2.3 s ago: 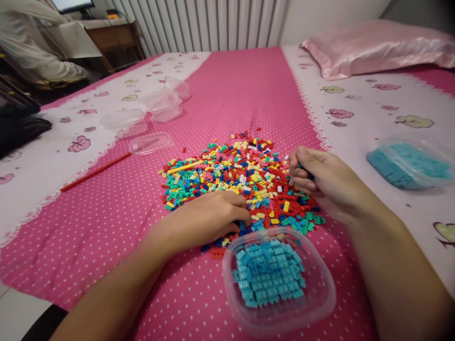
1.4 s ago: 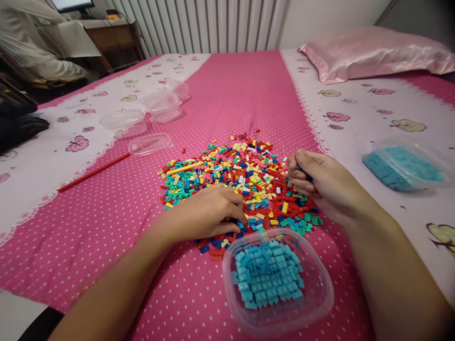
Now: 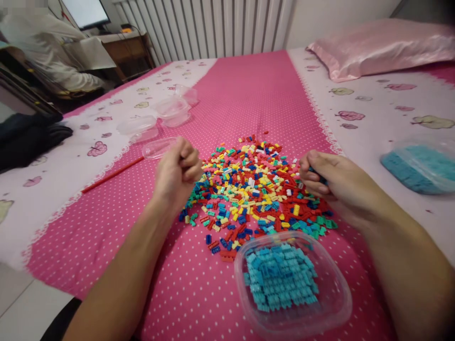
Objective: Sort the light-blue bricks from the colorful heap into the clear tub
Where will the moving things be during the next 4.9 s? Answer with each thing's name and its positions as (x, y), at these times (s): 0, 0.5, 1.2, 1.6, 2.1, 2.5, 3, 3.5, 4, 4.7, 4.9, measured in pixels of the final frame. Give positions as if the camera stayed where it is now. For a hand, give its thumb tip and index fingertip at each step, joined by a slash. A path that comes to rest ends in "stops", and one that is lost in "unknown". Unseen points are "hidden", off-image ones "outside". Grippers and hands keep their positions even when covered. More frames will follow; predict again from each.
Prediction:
small bunch of light-blue bricks: hidden hidden hidden hidden hidden hidden hidden hidden hidden (222, 180) (211, 165)
left hand: (187, 134)/(182, 158) (217, 198)/(203, 208) (211, 195)/(205, 203) (224, 204)/(217, 210) (219, 209)/(216, 214) (225, 208)/(217, 209) (218, 157)/(205, 179) (231, 217)/(223, 224) (230, 212)/(222, 216) (225, 183)/(220, 188) (215, 163)/(212, 166)

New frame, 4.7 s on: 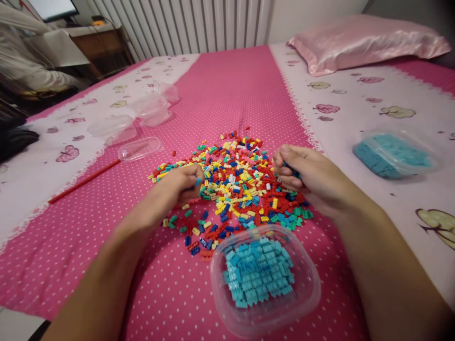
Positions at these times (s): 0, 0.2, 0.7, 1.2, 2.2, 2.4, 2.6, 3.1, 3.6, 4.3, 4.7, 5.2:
small bunch of light-blue bricks: (198, 181) (185, 167) (193, 143) hidden hidden hidden hidden (235, 177) hidden hidden hidden hidden
left hand: (202, 185)/(197, 190) (190, 164)/(187, 168) (201, 136)/(193, 133) (247, 173)/(264, 171) (246, 202)/(258, 195) (242, 201)/(256, 192) (238, 199)/(255, 191) (234, 183)/(230, 184) (237, 170)/(231, 180) (245, 168)/(230, 179) (240, 183)/(240, 191) (238, 194)/(239, 196)
right hand: (276, 149)/(281, 166) (278, 145)/(281, 165) (279, 144)/(282, 165) (281, 144)/(284, 163) (283, 144)/(285, 163) (283, 145)/(284, 164) (264, 171)/(274, 190) (257, 203)/(255, 205) (258, 203)/(252, 203) (283, 158)/(281, 162) (269, 153)/(277, 160) (263, 203)/(264, 209)

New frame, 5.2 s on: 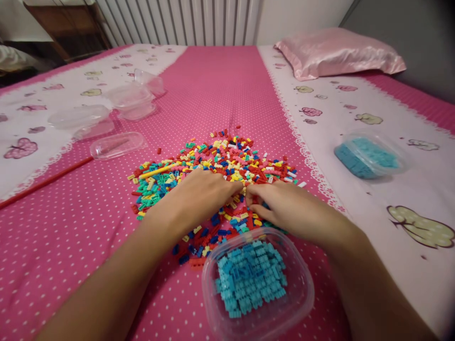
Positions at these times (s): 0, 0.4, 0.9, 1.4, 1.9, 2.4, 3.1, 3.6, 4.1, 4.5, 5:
clear tub of light-blue bricks: (257, 282) (257, 282) (257, 282) (257, 282) (257, 282) (257, 282) (257, 282) (257, 284) (238, 210) (234, 201) (235, 201)
handful of light-blue bricks: (289, 173) (292, 172) (297, 171) (298, 158) (286, 167) (282, 172) (284, 213) (282, 218) hidden hidden hidden
small bunch of light-blue bricks: hidden hidden (212, 156) (162, 136) hidden hidden (171, 176) (186, 175) (210, 174) (205, 178) (208, 175)
left hand: (229, 196)/(230, 198) (232, 196)/(237, 198) (219, 153)/(224, 153) (167, 124)/(164, 125) (167, 155)/(167, 163) (172, 190)/(164, 195) (170, 182)/(175, 187) (186, 158)/(179, 160) (225, 175)/(221, 177) (231, 186)/(227, 186) (235, 186)/(224, 188)
right hand: (255, 205)/(255, 211) (256, 208)/(255, 211) (277, 153)/(279, 153) (287, 151)/(294, 147) (273, 150)/(269, 157) (265, 152)/(270, 174) (271, 227)/(250, 222) (263, 235)/(270, 244) (256, 179)/(258, 192) (256, 164)/(253, 173) (273, 145)/(279, 172)

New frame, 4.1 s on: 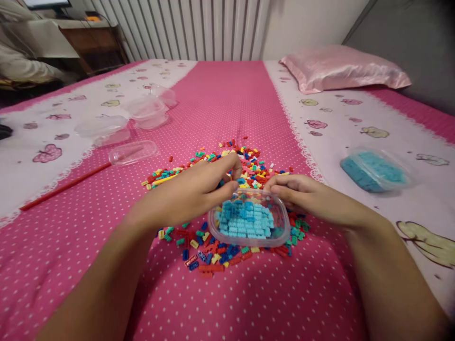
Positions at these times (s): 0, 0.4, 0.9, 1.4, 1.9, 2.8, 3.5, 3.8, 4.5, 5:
clear tub of light-blue bricks: (248, 218) (245, 210) stops
handful of light-blue bricks: hidden hidden hidden hidden (313, 176) (295, 174) (292, 172) (292, 167) (297, 171) (294, 172)
small bunch of light-blue bricks: (223, 183) (219, 187) (222, 184) (214, 168) hidden hidden (205, 163) (203, 161) (200, 157) (196, 153)
left hand: (237, 185)/(233, 186) (243, 195)/(238, 195) (247, 196)/(236, 197) (245, 173)/(232, 185) (246, 155)/(257, 170) (237, 147)/(252, 162) (221, 151)/(217, 161) (228, 158)/(233, 160) (240, 146)/(228, 158) (208, 123)/(217, 157)
right hand: (266, 189)/(267, 201) (266, 175)/(262, 183) (283, 158)/(288, 183) (279, 161)/(285, 185) (298, 163)/(300, 165) (283, 155)/(288, 160) (283, 160)/(287, 159) (281, 159)/(274, 161) (302, 145)/(289, 162) (296, 149)/(282, 167)

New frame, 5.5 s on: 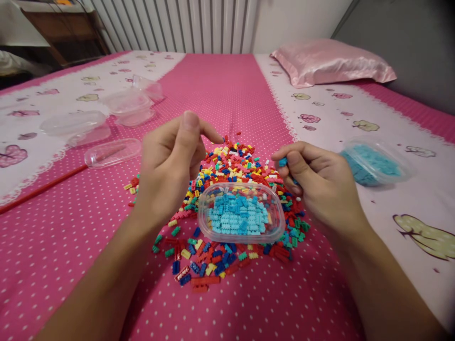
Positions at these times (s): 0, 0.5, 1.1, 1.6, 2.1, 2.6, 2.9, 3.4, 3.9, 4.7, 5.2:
handful of light-blue bricks: (289, 169) (304, 173) (323, 175) (313, 178) (316, 173) (315, 173) (308, 175) (299, 175) (293, 175) (296, 173) (306, 178)
small bunch of light-blue bricks: (176, 154) (176, 155) (184, 154) (202, 145) (202, 138) (205, 143) (187, 137) (191, 147) (194, 155) hidden hidden
left hand: (204, 106)/(222, 145) (192, 128)/(186, 140) (196, 127)/(195, 141) (215, 140)/(220, 145) (218, 125)/(228, 158) (228, 144)/(234, 170) (206, 119)/(202, 150) (193, 113)/(186, 148) (206, 125)/(195, 154) (206, 119)/(217, 149) (211, 134)/(213, 158)
right hand: (284, 149)/(272, 160) (288, 161)/(271, 160) (317, 134)/(318, 161) (302, 161)/(313, 156) (313, 131)/(314, 146) (314, 126)/(307, 151) (295, 142)/(286, 144) (270, 168)/(261, 180) (281, 157)/(271, 159) (285, 155)/(276, 156) (270, 165)/(255, 171)

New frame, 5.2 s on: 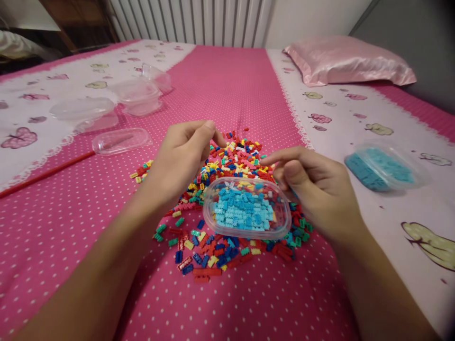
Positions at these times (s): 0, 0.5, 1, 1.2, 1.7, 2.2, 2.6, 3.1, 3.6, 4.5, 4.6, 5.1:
handful of light-blue bricks: (315, 177) (324, 182) (325, 179) (327, 181) (328, 178) (309, 157) (320, 183) (326, 178) (335, 178) (288, 166) (296, 170) (325, 185)
small bunch of light-blue bricks: hidden (200, 151) (232, 154) (225, 155) (210, 155) (196, 156) (209, 145) (195, 136) hidden hidden hidden hidden
left hand: (222, 124)/(222, 150) (216, 139)/(219, 152) (239, 165)/(243, 152) (260, 157)/(250, 164) (229, 119)/(246, 142) (217, 150)/(219, 144) (221, 119)/(224, 129) (209, 121)/(204, 120) (249, 172)/(251, 179) (205, 163)/(214, 137) (204, 162)/(212, 136) (200, 157)/(213, 147)
right hand: (282, 160)/(264, 166) (306, 159)/(323, 161) (306, 164)/(326, 167) (306, 156)/(327, 159) (308, 146)/(327, 155) (305, 150)/(287, 158) (280, 174)/(265, 165) (319, 159)/(331, 158) (317, 153)/(333, 154) (292, 157)/(274, 170) (278, 171)/(266, 181) (313, 160)/(323, 154)

